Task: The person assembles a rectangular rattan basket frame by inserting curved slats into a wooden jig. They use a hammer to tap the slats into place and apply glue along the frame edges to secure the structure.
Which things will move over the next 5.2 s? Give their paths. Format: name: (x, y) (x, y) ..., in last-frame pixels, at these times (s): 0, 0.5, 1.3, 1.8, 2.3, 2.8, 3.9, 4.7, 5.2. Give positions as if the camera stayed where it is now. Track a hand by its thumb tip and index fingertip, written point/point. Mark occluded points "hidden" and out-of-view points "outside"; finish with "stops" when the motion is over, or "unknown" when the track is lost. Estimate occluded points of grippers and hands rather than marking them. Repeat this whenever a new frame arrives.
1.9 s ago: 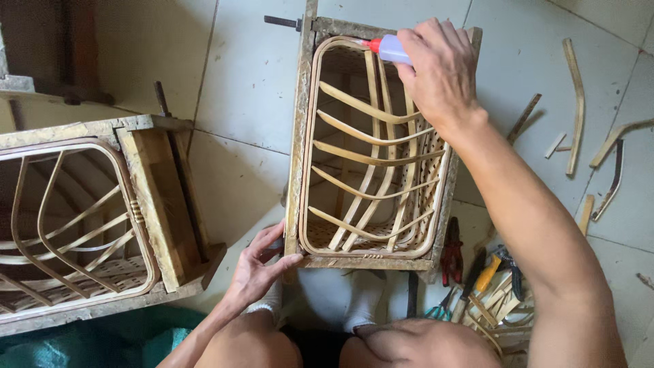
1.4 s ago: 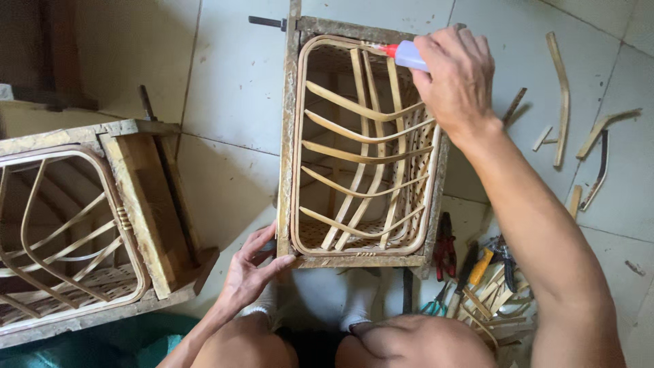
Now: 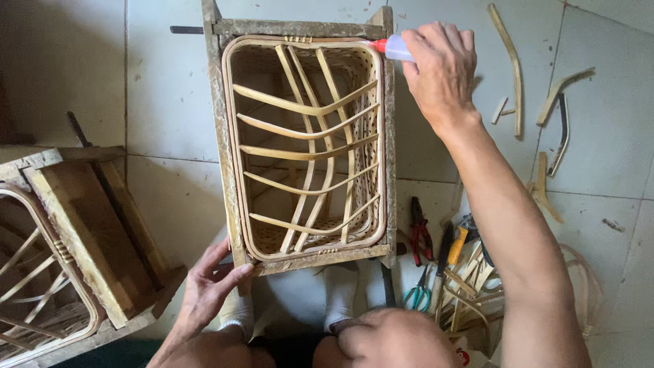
glue bottle with red nozzle: (395, 47) (402, 124) (396, 129) (393, 159) (392, 195) (394, 230) (402, 251) (385, 253) (370, 256)
wooden jig with rattan basket: (305, 146) (301, 141) (293, 138) (296, 138) (293, 139) (296, 146) (302, 176) (309, 181) (311, 179)
left hand: (247, 271)/(236, 234) (246, 266)/(236, 233) (242, 265)/(233, 232) (243, 263)/(233, 229) (243, 264)/(232, 230) (243, 262)/(234, 228) (259, 277)/(231, 226) (265, 280)/(237, 227) (260, 276)/(235, 225)
right hand: (409, 59)/(409, 47) (407, 126)/(397, 128) (403, 129)/(391, 138) (399, 158)/(390, 168) (400, 196)/(390, 202) (399, 231)/(392, 231) (402, 260)/(409, 238) (393, 261)/(392, 244) (378, 265)/(375, 248)

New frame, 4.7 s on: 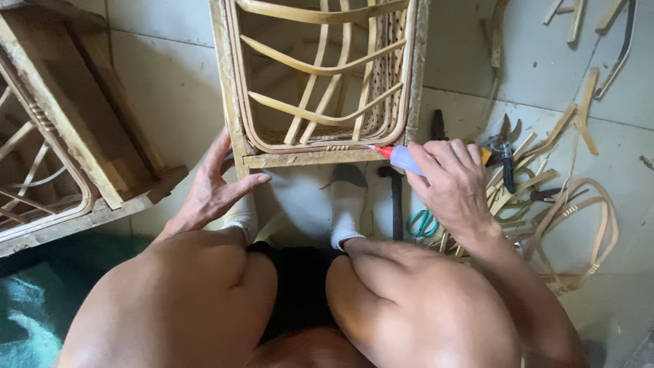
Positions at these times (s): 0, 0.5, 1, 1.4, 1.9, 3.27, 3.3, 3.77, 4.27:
glue bottle with red nozzle: (403, 157) (386, 158) (365, 158) (351, 159) (326, 159) (242, 93) (242, 92) (232, 70) (230, 31)
wooden jig with rattan basket: (322, 70) (325, 67) (324, 66) (326, 62) (321, 59) (329, 44) (328, 44) (328, 36) (327, 29)
left hand: (266, 180)/(238, 117) (261, 175)/(236, 119) (255, 166)/(238, 120) (254, 166)/(237, 122) (254, 171)/(234, 122) (250, 155)/(241, 125) stops
right hand: (411, 168)/(412, 146) (394, 170)/(393, 146) (373, 168)/(370, 146) (360, 167)/(355, 147) (336, 170)/(330, 147) (251, 78)/(231, 69) (250, 78)/(230, 69) (233, 50)/(224, 41) outside

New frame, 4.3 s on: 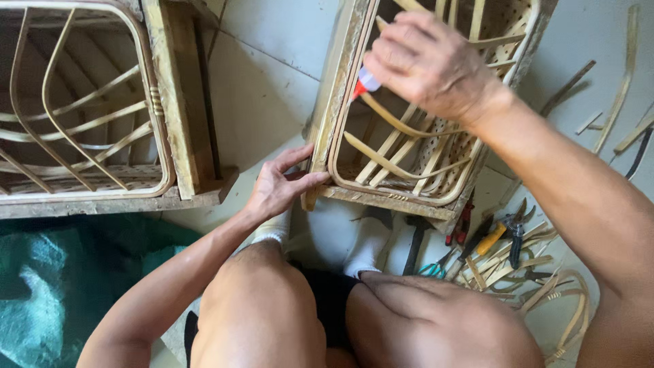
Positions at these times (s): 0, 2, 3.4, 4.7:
glue bottle with red nozzle: (369, 79) hidden outside (617, 76)
wooden jig with rattan basket: (429, 97) (435, 78) (432, 88) (426, 78)
left hand: (322, 177)/(315, 146) (320, 185)/(314, 150) (306, 186)/(302, 151) (293, 175)/(289, 142)

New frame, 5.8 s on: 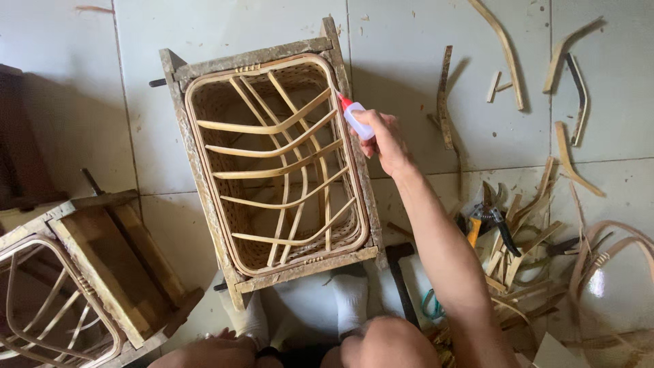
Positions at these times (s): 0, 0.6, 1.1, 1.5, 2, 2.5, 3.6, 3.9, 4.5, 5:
glue bottle with red nozzle: (357, 118) (409, 168) (497, 150) (505, 154) stops
wooden jig with rattan basket: (274, 166) (274, 166) (274, 166) (274, 166) (279, 160) (349, 118) (427, 54) (439, 71) (439, 48) (439, 48)
wooden jig with rattan basket: (77, 286) (77, 286) (77, 286) (77, 286) (77, 286) (77, 286) (44, 320) (83, 337) (100, 331) (103, 325)
left hand: (224, 339)/(220, 321) (224, 325)/(219, 301) (233, 320)/(218, 301) (229, 314)/(212, 295) (229, 304)/(214, 279) (288, 216)/(274, 174) (144, 192)/(130, 209) (190, 257)/(182, 260) (206, 294)/(201, 284) (198, 282)/(192, 261)
right hand: (361, 114)/(356, 129) (398, 175)/(402, 169) (480, 144)/(497, 143) (452, 195)/(458, 191) (373, 250)/(388, 245) (409, 222)/(413, 233) (447, 146)/(459, 152) (436, 166)/(472, 154) (403, 242)/(419, 226) (396, 279)/(405, 275)

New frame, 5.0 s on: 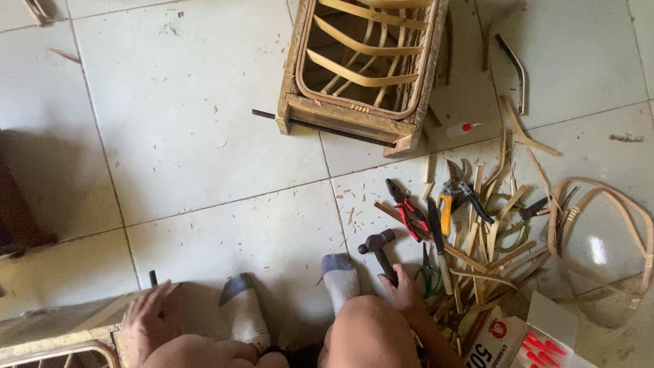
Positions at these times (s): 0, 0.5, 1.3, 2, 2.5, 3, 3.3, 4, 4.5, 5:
wooden jig with rattan basket: (72, 337) (5, 363) stops
wooden jig with rattan basket: (15, 204) (15, 204) outside outside (196, 137) (234, 143) (229, 137) stops
ball-peen hammer: (386, 264) (371, 219) stops
bunch of short curved rattan slats: hidden hidden (122, 177) (122, 177) (122, 177) (122, 177) (122, 177) (152, 131) (142, 165) (176, 168)
left hand: (175, 299)/(168, 279) (78, 273)/(54, 268) outside (99, 214)/(100, 222) (239, 246)/(216, 232) (185, 167)/(131, 146) (190, 177)/(134, 151) (184, 174)/(136, 153) (186, 171)/(135, 154) (134, 161)/(163, 152)
right hand: (381, 275)/(391, 271) (345, 209)/(346, 207) (338, 57)/(327, 61) (249, 125)/(255, 98) (322, 177)/(323, 163) (275, 141)/(273, 118) (171, 101)/(162, 86) (181, 144)/(197, 125) (184, 164)/(203, 150) (206, 169)/(215, 162)

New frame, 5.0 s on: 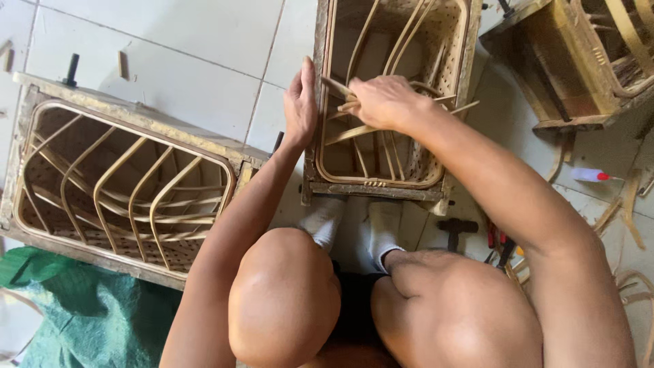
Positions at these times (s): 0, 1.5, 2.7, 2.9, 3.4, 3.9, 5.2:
bunch of short curved rattan slats: (393, 107) (550, 268) stops
bunch of long curved rattan slats: (388, 59) (388, 59) (408, 90) (437, 92) (414, 86) (403, 75) hidden
left hand: (305, 67)/(316, 70) (347, 75)/(321, 30) (345, 37)/outside (352, 23)/outside (352, 8)/outside (352, 9)/outside (350, 75)/(327, 48)
right hand: (356, 111)/(363, 109) (518, 225)/(565, 203) (399, 34)/(396, 53) (426, 25)/(407, 45) (384, 21)/(383, 27) (381, 24)/(368, 35) (452, 112)/(454, 101)

